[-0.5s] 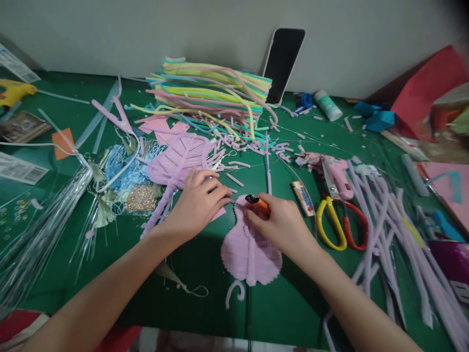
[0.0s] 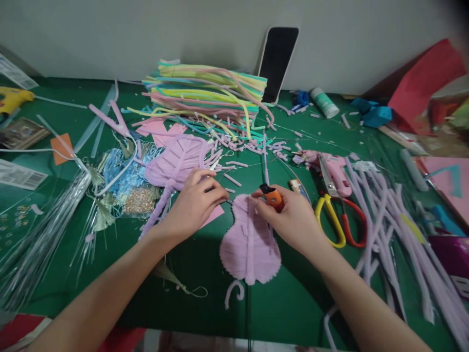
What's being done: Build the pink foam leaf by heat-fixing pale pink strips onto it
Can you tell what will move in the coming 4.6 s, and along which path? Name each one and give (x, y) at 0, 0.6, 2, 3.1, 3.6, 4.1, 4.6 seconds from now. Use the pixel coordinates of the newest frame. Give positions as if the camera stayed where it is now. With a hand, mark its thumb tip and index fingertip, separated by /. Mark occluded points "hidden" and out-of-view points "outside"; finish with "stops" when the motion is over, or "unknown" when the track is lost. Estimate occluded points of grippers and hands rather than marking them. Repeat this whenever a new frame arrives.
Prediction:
orange lighter: (273, 197) (279, 198) (301, 194) (336, 185) (357, 178) (356, 178) (341, 181)
thin pale pink wire strip: hidden (240, 190) (285, 168) (309, 171) (330, 163) (315, 173) (302, 177)
left hand: (225, 199)/(230, 202) (203, 183)/(204, 182) (244, 218)/(245, 235) (229, 218)/(232, 239) (219, 209)/(223, 230) (216, 207)/(222, 227) (217, 200)/(221, 216)
right hand: (257, 200)/(255, 200) (256, 198)/(254, 201) (269, 190)/(263, 195) (301, 175)/(293, 182) (325, 165)/(318, 173) (324, 164)/(323, 184) (319, 162)/(311, 182)

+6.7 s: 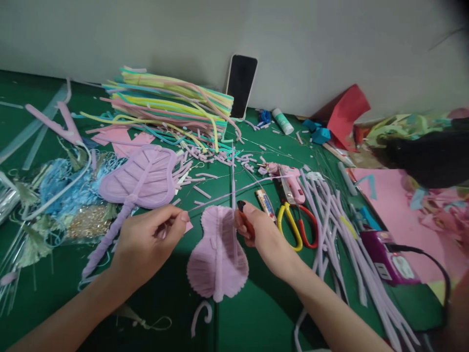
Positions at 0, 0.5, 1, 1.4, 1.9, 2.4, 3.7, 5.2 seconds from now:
orange lighter: (247, 221) (248, 226) (244, 225) (246, 216) (242, 209) (245, 204) (237, 228) (235, 223)
right hand: (244, 203)/(246, 227) (245, 212)/(248, 225) (238, 212)/(242, 225) (241, 190)/(240, 226) (236, 192)/(249, 223) (234, 200)/(235, 212) (239, 211)/(237, 230) (233, 211)/(234, 220)

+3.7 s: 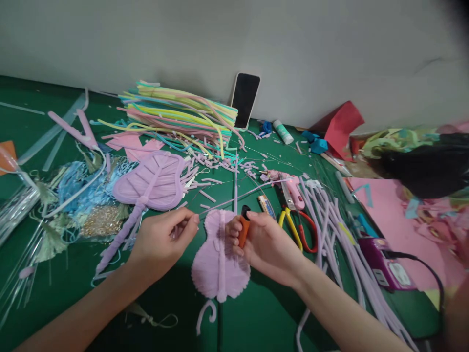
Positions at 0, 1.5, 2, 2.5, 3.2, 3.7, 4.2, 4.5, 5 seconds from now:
orange lighter: (243, 229) (240, 225) (240, 224) (240, 225) (233, 230) (231, 229) (229, 232) (221, 230) (221, 229)
right hand: (245, 213)/(243, 231) (239, 214)/(239, 222) (239, 214)/(239, 220) (238, 215)/(238, 222) (231, 218)/(232, 227) (228, 218)/(229, 228) (224, 223)/(228, 236) (219, 221)/(223, 239) (220, 220)/(223, 235)

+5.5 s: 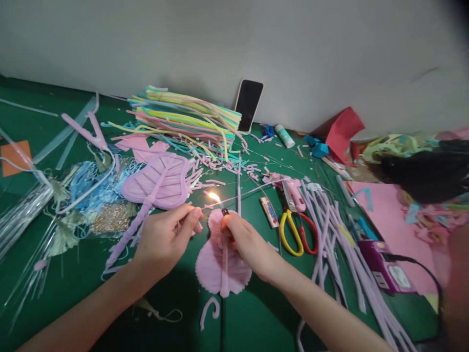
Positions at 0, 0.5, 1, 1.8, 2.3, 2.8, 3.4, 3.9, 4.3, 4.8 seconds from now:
orange lighter: (228, 228) (251, 215) (270, 206) (279, 200) (291, 197) (294, 197) (286, 197) (271, 199) (258, 209) (257, 221)
thin pale pink wire strip: (248, 193) (243, 191) (240, 192) (238, 192) (237, 192) (239, 190) (236, 192) (231, 192) (223, 186) hidden
left hand: (200, 213)/(201, 225) (195, 210)/(194, 225) (191, 210)/(191, 222) (183, 209)/(179, 230) (182, 211)/(179, 229) (182, 205)/(182, 222) (174, 202)/(177, 221) (169, 201)/(170, 221) (162, 194)/(165, 209) unknown
right hand: (227, 219)/(229, 234) (248, 210)/(252, 220) (267, 198)/(274, 209) (276, 194)/(285, 208) (290, 195)/(290, 203) (293, 191)/(302, 195) (278, 196)/(291, 200) (266, 200)/(274, 201) (254, 209)/(263, 211) (256, 218)/(264, 222)

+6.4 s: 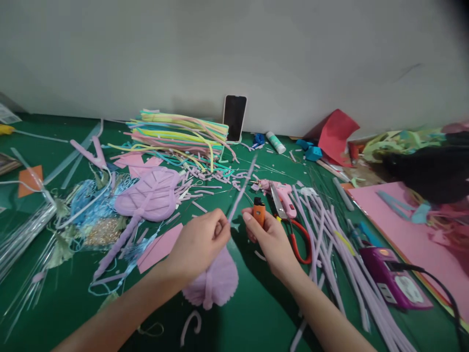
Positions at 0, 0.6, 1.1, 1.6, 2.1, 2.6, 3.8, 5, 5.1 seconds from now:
orange lighter: (258, 215) (267, 212) (262, 217) (271, 203) (266, 218) (272, 248) (201, 211) stops
thin pale pink wire strip: (239, 198) (258, 195) (263, 192) (235, 204) (231, 202) (235, 206) (230, 206) (225, 210) (225, 210)
left hand: (227, 227)/(225, 236) (239, 238)/(235, 244) (232, 236)/(229, 240) (214, 226)/(213, 226) (211, 221)/(211, 217) (213, 224)/(211, 224) (207, 223)/(205, 228) stops
right hand: (245, 213)/(243, 215) (252, 207)/(245, 212) (247, 213)/(240, 218) (268, 203)/(262, 204) (274, 200)/(255, 227) (283, 207)/(279, 272) (232, 194)/(234, 199) (230, 228)/(227, 270) (228, 231)/(223, 272)

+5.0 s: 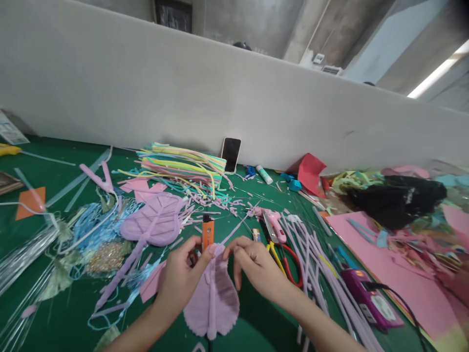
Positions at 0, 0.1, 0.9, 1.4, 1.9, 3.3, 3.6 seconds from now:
orange lighter: (208, 234) (209, 234) (209, 235) (196, 224) (194, 231) (212, 243) (216, 248)
thin pale pink wire strip: (232, 233) (232, 233) (233, 232) (226, 239) (213, 242) (227, 236) (230, 231)
left hand: (213, 247)/(209, 254) (214, 248)/(210, 254) (214, 249)/(211, 256) (200, 234)/(202, 238) (200, 237)/(198, 245) (215, 253)/(207, 265) (219, 262)/(211, 270)
right hand: (236, 250)/(235, 289) (234, 252)/(232, 292) (244, 218)/(242, 214) (220, 208)/(220, 210) (216, 244)/(213, 246) (214, 278)/(201, 275) (220, 280)/(204, 280)

